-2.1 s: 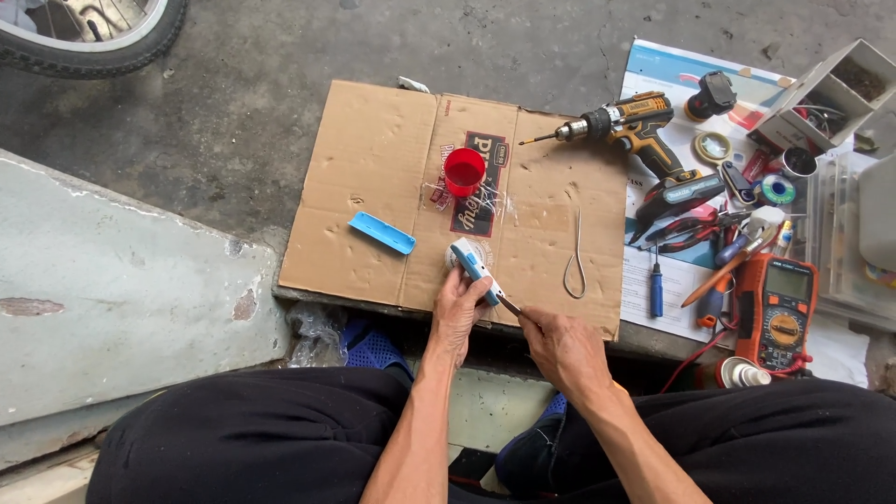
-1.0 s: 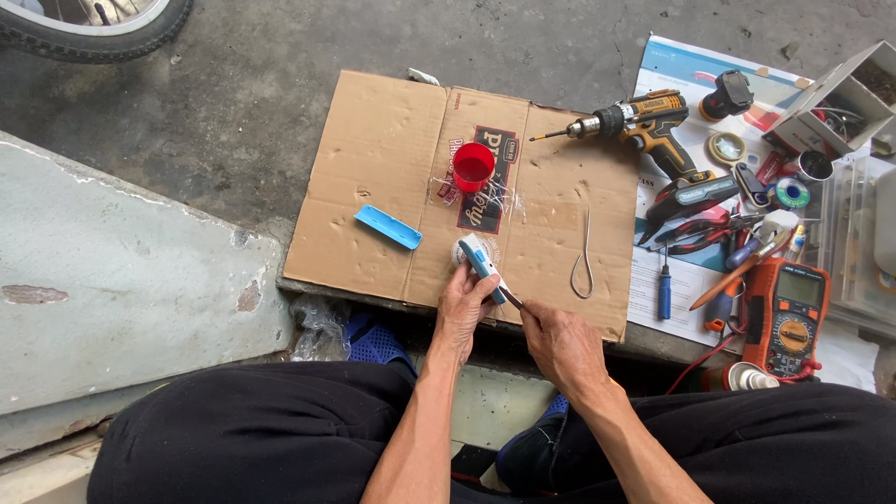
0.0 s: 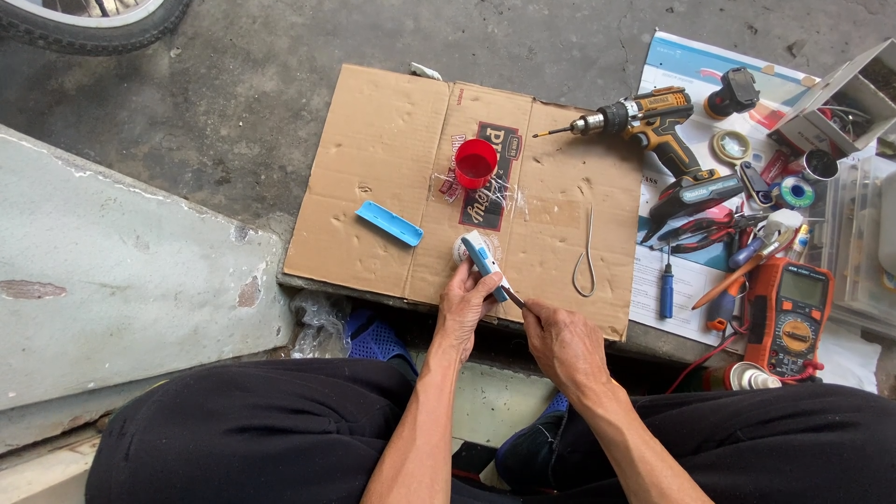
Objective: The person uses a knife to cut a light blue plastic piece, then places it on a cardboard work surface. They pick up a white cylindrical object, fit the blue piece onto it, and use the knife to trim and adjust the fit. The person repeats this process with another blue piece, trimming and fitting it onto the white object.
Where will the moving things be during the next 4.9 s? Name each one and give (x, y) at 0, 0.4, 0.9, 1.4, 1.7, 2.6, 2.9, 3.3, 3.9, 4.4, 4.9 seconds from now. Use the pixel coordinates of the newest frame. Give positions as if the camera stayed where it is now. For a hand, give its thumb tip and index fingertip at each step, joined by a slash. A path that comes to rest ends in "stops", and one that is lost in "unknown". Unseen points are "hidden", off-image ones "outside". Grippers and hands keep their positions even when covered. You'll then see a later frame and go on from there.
light blue plastic cover: (479, 262) (479, 261) (481, 259) (482, 259) (481, 258) (490, 262) (488, 263) (490, 262) (491, 263) stops
orange-handled knife: (525, 308) (520, 304) (521, 306) (521, 306) (521, 307) (523, 309) (525, 307) (522, 298) (519, 291) stops
left hand: (505, 275)/(478, 248) (504, 273)/(476, 247) (506, 273)/(478, 246) (505, 272)/(480, 247) (505, 275)/(481, 247) (511, 309)/(493, 249) (506, 304)/(487, 250) (508, 304)/(489, 250) (511, 302)/(490, 250) stops
right hand: (522, 316)/(524, 327) (527, 319)/(528, 328) (521, 315)/(522, 323) (525, 312)/(517, 326) (523, 312)/(510, 317) (527, 317)/(522, 332) (527, 316)/(519, 323) (517, 300)/(515, 305) (515, 295)/(514, 302) (516, 294)/(514, 300) (519, 297)/(522, 306)

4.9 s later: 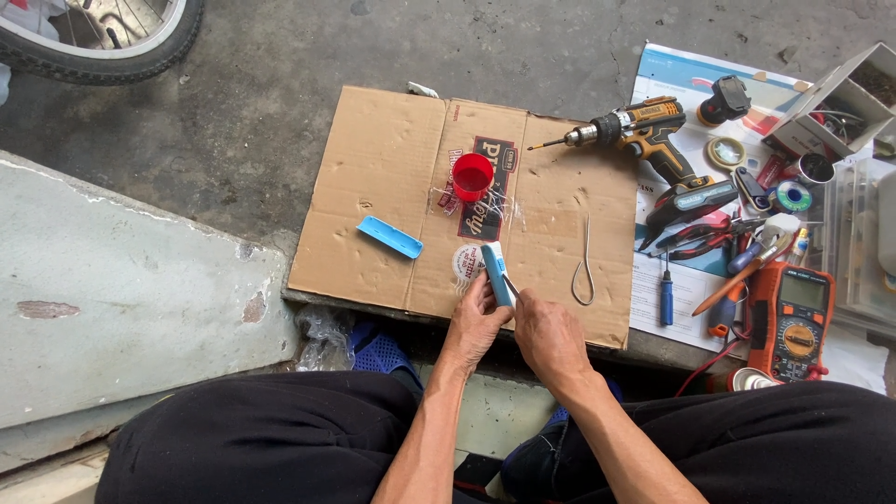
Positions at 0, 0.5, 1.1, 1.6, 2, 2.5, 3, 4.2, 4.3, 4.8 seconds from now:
orange-handled knife: (518, 295) (517, 301) (530, 320) (515, 306) (566, 267) (593, 254) stops
left hand: (515, 312)/(490, 267) (515, 311)/(488, 265) (514, 311)/(493, 263) (503, 279)/(498, 271) (504, 282)/(492, 270) (505, 275)/(491, 262) (505, 280)/(497, 263) (510, 306)/(487, 267) stops
right hand: (518, 305)/(521, 315) (517, 311)/(517, 322) (510, 295)/(511, 316) (511, 306)/(508, 323) (561, 272)/(560, 266) (502, 293)/(498, 286) (509, 298)/(505, 291) (506, 311)/(498, 294) (507, 310)/(505, 309) (503, 325)/(504, 312)

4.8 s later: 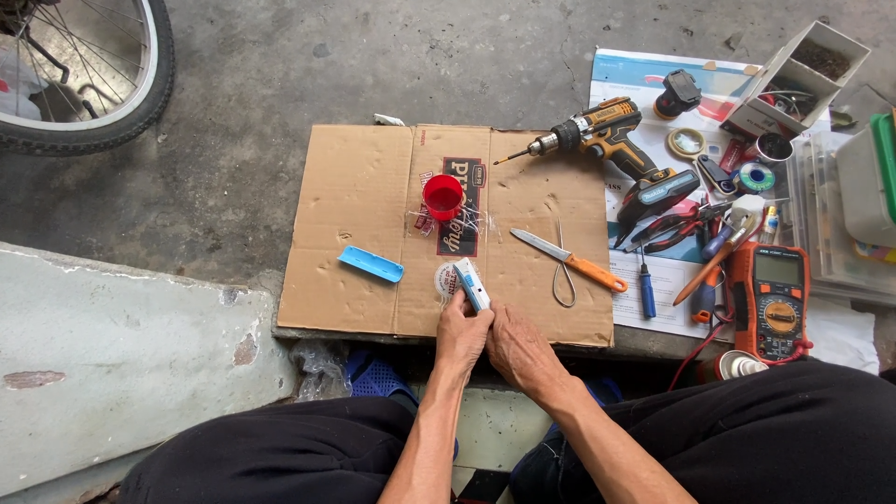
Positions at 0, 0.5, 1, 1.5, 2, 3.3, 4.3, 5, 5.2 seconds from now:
white power strip body: (476, 287) (480, 285) (472, 278) (455, 284) (457, 289) (456, 285) (462, 294) stops
orange-handled knife: (567, 258) (567, 258) (561, 255) (574, 249) (510, 319) (520, 334) (511, 328) stops
left hand: (491, 314)/(468, 283) (491, 315)/(474, 281) (474, 305)/(455, 279) (457, 282)/(433, 264) (465, 287)/(444, 274) (469, 292)/(451, 276) (436, 284)/(436, 276) (431, 284)/(430, 274) (444, 281)/(433, 275)
right hand: (491, 337)/(492, 324) (482, 322)/(482, 314) (555, 259)/(556, 238) (577, 276)/(574, 257) (525, 342)/(513, 313) (528, 338)/(522, 362) (522, 348)/(511, 330) (521, 351)/(511, 334) (515, 352)/(509, 334)

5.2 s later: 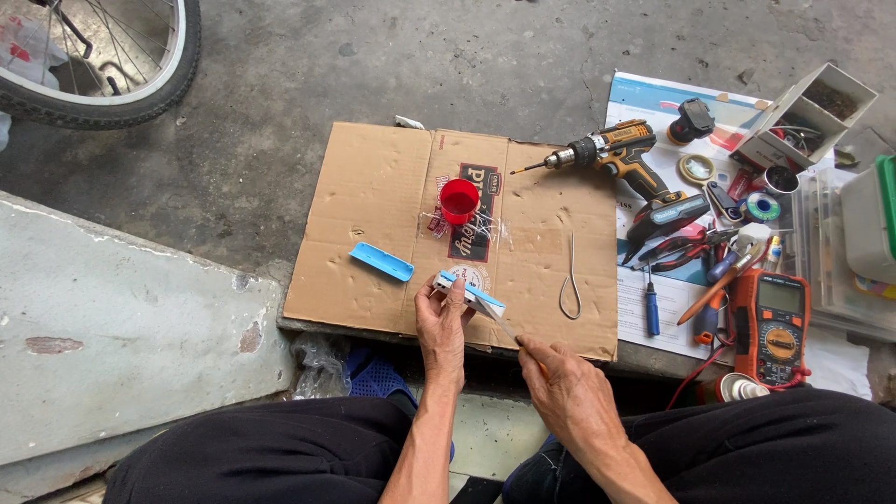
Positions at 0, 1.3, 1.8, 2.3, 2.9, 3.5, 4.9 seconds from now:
orange-handled knife: (517, 339) (497, 335) (505, 323) (507, 320) (517, 313) (531, 332) (492, 321)
left hand: (457, 284)/(444, 277) (461, 290)/(453, 286) (468, 285)/(452, 283) (470, 284)/(452, 283) (468, 286)/(451, 283) (463, 295)/(450, 285) (485, 297)/(455, 290)
right hand: (523, 359)/(517, 341) (501, 351)/(506, 332) (510, 341)/(511, 328) (511, 329)/(505, 326) (532, 314)/(519, 314) (541, 341)/(534, 334) (496, 331)/(491, 334)

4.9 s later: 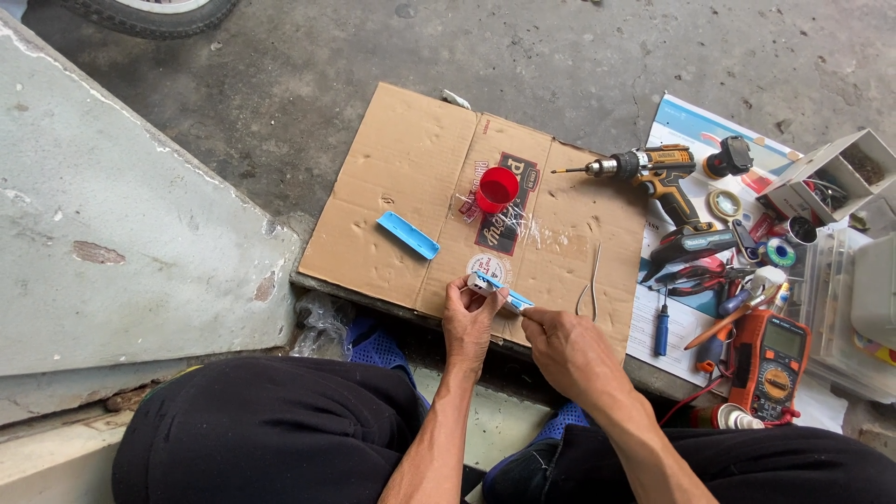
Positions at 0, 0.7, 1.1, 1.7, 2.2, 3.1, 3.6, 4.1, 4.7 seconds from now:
white power strip body: (490, 291) (493, 287) (484, 278) (530, 289) (541, 302) (536, 301) stops
light blue plastic cover: (505, 290) (497, 273) (496, 256) stops
orange-handled knife: (525, 314) (596, 295) (605, 279) stops
left hand: (513, 289)/(478, 277) (500, 278)/(468, 270) (482, 278)/(454, 262) (521, 309)/(501, 287) (540, 331)/(516, 311) (528, 326)/(512, 311) stops
right hand: (525, 325)/(515, 327) (598, 310)/(594, 306) (612, 298)/(618, 279) (565, 291)/(552, 273) (554, 301)/(560, 274) (549, 304)/(555, 265) (549, 305)/(553, 267) (555, 300)/(553, 269) (544, 304)/(543, 273)

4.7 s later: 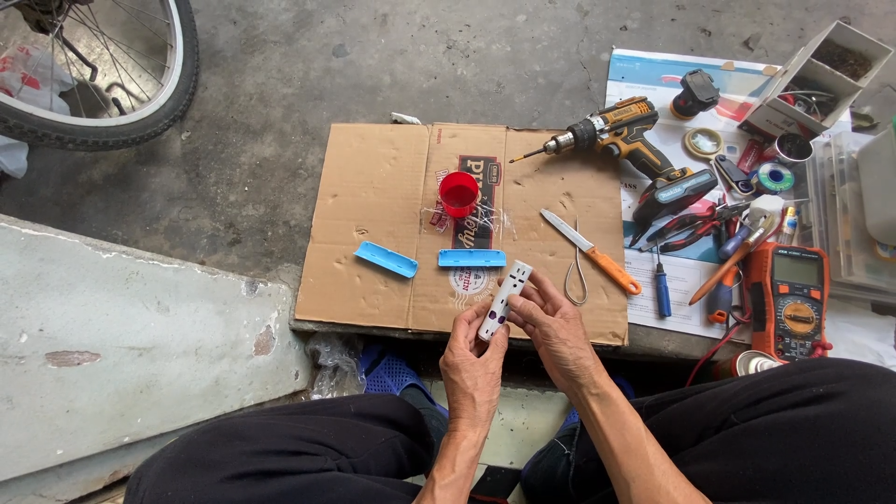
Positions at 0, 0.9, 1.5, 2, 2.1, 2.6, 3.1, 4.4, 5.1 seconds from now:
white power strip body: (504, 300) (538, 292) (532, 293) (520, 282) (510, 281) (506, 287) (502, 284) (507, 287) (489, 284)
light blue plastic cover: (472, 259) (472, 259) (473, 259) (425, 228) (415, 214) (403, 213) stops
left hand: (504, 328)/(491, 304) (434, 284)/(462, 302) (468, 275)/(462, 274) (429, 248)/(427, 250) (420, 233)/(418, 235) (432, 221)/(421, 216) (513, 289)/(508, 278) (515, 302)/(504, 271) (483, 285)/(482, 268)
right hand: (512, 298)/(512, 266) (529, 292)/(537, 267) (521, 301)/(538, 273) (513, 297)/(525, 270) (505, 297)/(514, 272) (506, 311)/(518, 288) (510, 311)/(519, 290) (516, 321)/(515, 306) (504, 322)/(501, 297)

